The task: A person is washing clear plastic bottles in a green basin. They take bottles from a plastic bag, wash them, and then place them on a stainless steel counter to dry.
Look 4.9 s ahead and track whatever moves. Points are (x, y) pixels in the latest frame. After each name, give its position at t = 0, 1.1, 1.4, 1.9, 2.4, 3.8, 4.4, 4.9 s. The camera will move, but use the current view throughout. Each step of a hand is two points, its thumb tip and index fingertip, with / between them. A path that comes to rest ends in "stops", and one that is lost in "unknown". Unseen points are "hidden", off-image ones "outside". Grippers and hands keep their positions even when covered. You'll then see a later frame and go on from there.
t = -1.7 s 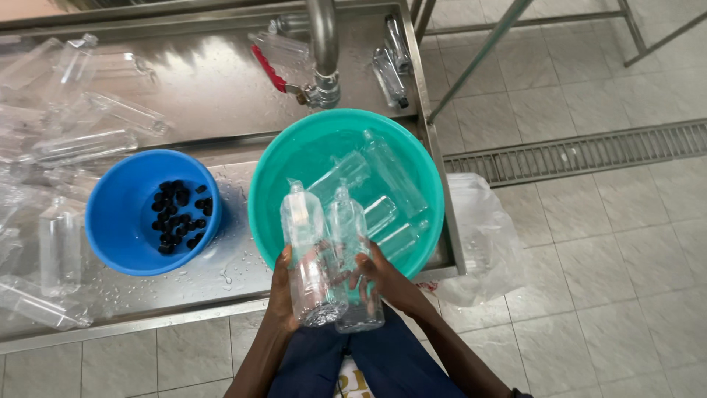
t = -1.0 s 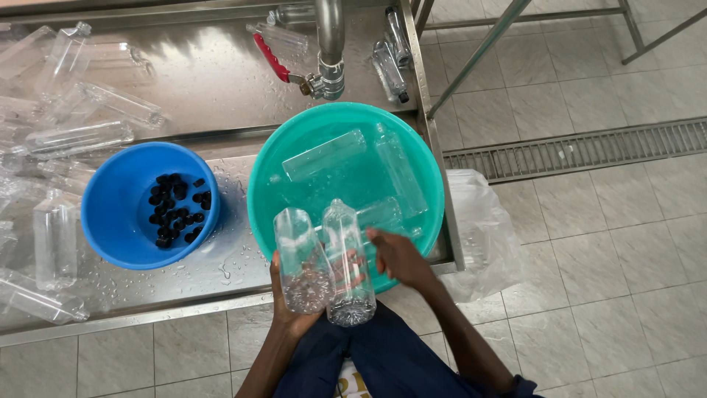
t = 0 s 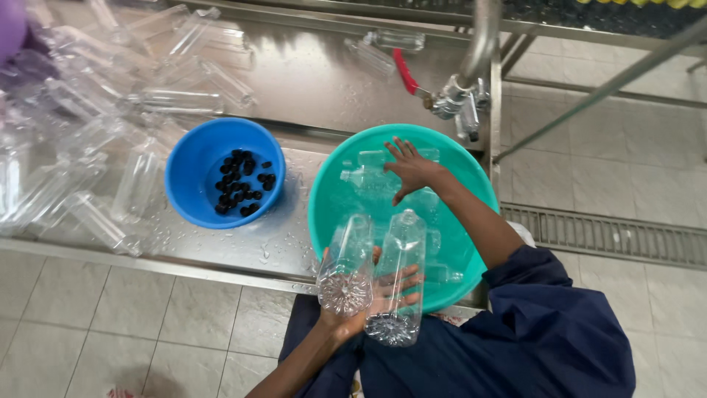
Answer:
clear plastic bottle: (348, 263) (50, 85) (59, 87) hidden hidden hidden hidden hidden
clear plastic bottle: (399, 279) (75, 80) (78, 72) hidden hidden hidden hidden hidden
clear plastic bottle: (378, 180) (357, 173) (353, 171) (366, 169) (419, 200) hidden hidden (411, 195)
clear plastic bottle: (398, 158) (376, 158) (373, 157) (388, 160) (446, 186) (438, 189) stops
left hand: (326, 255)/(377, 254) (94, 72)/(80, 79) (104, 95)/(71, 97) (307, 210)/(319, 203) (433, 201)/(396, 204) (416, 216)/(391, 211) (415, 209)/(393, 211) (410, 208)/(385, 198)
right hand: (392, 217)/(381, 175) (382, 217)/(400, 183) (379, 214)/(400, 183) (376, 208)/(407, 180) (424, 203)/(426, 194) (423, 210)/(439, 197) (414, 204)/(434, 203) (413, 203)/(435, 198)

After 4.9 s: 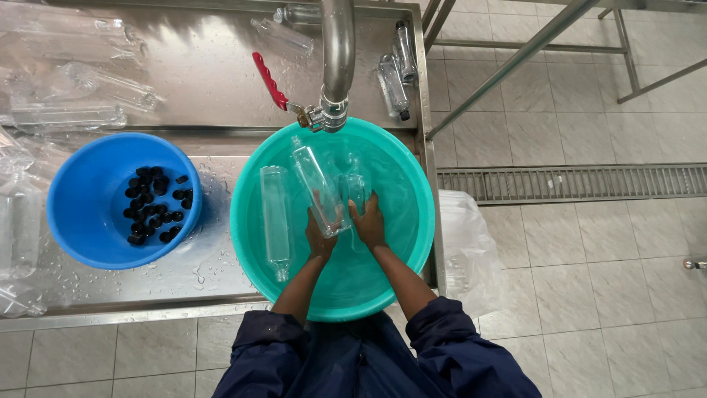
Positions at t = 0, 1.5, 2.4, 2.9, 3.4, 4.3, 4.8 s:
left hand: (343, 205)/(315, 198) (348, 205)/(314, 184) stops

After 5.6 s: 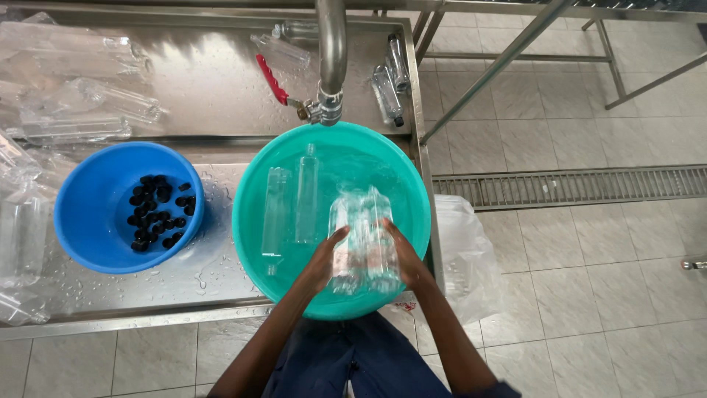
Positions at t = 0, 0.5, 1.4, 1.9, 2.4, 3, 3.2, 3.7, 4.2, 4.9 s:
clear plastic bottle: (347, 243) (329, 222) (318, 237) (306, 230) (286, 275) (275, 275) (285, 263) (287, 263) (311, 286) (318, 282)
clear plastic bottle: (379, 241) (377, 234) (373, 239) (374, 243) (388, 288) (376, 294) (355, 260) (349, 279) (359, 294) (372, 286)
left hand: (351, 227)/(336, 232) (329, 210)/(339, 219) (317, 224)/(336, 241) (305, 228)/(326, 244) (278, 259)/(305, 256) (271, 248)/(302, 278) (277, 237)/(306, 261) (272, 248)/(309, 267) (299, 267)/(339, 276) (300, 258)/(334, 275)
right hand: (386, 219)/(380, 222) (384, 215)/(369, 245) (383, 229)/(364, 241) (377, 235)/(355, 254) (396, 259)/(358, 271) (387, 268)/(351, 278) (372, 242)/(339, 246) (374, 262)/(333, 264) (360, 314)/(363, 276) (378, 263)/(332, 270)

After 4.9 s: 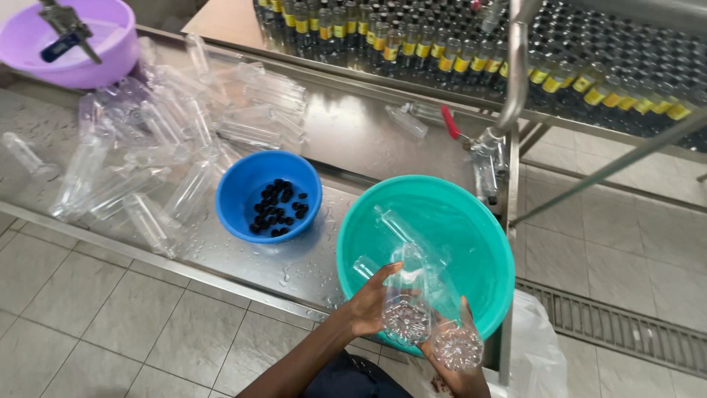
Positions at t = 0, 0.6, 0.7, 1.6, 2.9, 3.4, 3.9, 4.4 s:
clear plastic bottle: (408, 298) (358, 271) (352, 265) (118, 131) hidden hidden hidden hidden
clear plastic bottle: (451, 323) (401, 300) (392, 295) (150, 125) hidden hidden hidden hidden
clear plastic bottle: (411, 238) (411, 238) (411, 238) (411, 238) (411, 238) (411, 238) (411, 238) (448, 241)
clear plastic bottle: (371, 271) (371, 271) (371, 271) (371, 271) (371, 271) (371, 271) (371, 271) (426, 277)
left hand: (401, 271)/(421, 299) (357, 249)/(380, 270) (352, 243)/(373, 264) (103, 135)/(129, 124) (89, 177)/(67, 185) (143, 182)/(131, 177) (270, 229)/(292, 235) (412, 314)/(433, 276)
right hand: (463, 302)/(415, 298) (409, 294)/(399, 287) (401, 289)/(393, 283) (305, 223)/(308, 224) (370, 267)/(370, 266) (393, 285)/(393, 284) (449, 290)/(469, 282) (429, 269)/(449, 237)

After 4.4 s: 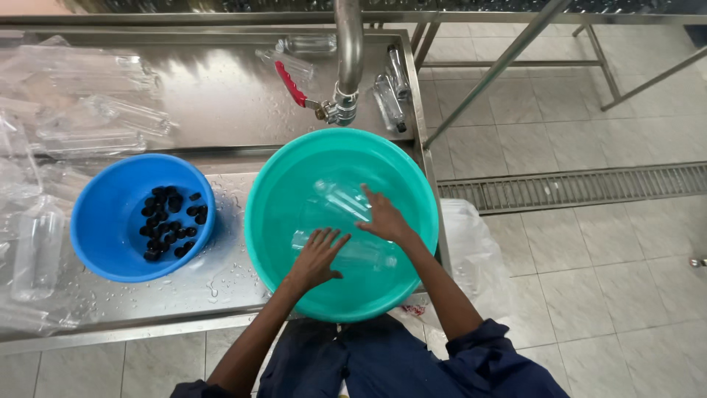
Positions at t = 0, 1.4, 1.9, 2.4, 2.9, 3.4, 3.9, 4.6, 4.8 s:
clear plastic bottle: (351, 203) (340, 191) stops
clear plastic bottle: (340, 250) (320, 200) stops
left hand: (347, 279)/(355, 235) (336, 213)/(306, 207) stops
right hand: (349, 230)/(359, 189) (329, 207)/(357, 198) stops

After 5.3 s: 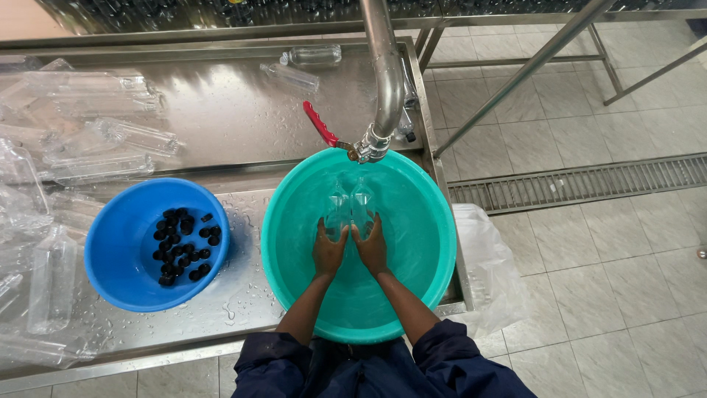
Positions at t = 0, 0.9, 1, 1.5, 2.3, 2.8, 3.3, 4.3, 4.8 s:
clear plastic bottle: (363, 209) (362, 208) (362, 208) (363, 207) (364, 208) (376, 264) (389, 265) (396, 265) (424, 295)
clear plastic bottle: (338, 211) (337, 210) (338, 210) (338, 210) (337, 209) (341, 264) (336, 263) (322, 270) (325, 297)
left hand: (349, 226)/(321, 218) (349, 227)/(321, 219) (349, 227)/(321, 219) (349, 226)/(320, 218) (349, 215)/(330, 211) (332, 258)/(339, 251) (332, 248)/(354, 267) (309, 264)/(337, 269) (311, 288)/(346, 293)
right hand: (351, 225)/(375, 209) (351, 225)/(374, 210) (351, 225)/(375, 210) (352, 225)/(376, 211) (355, 216)/(376, 205) (384, 250)/(385, 250) (394, 251)/(381, 260) (412, 258)/(392, 258) (427, 281)/(409, 292)

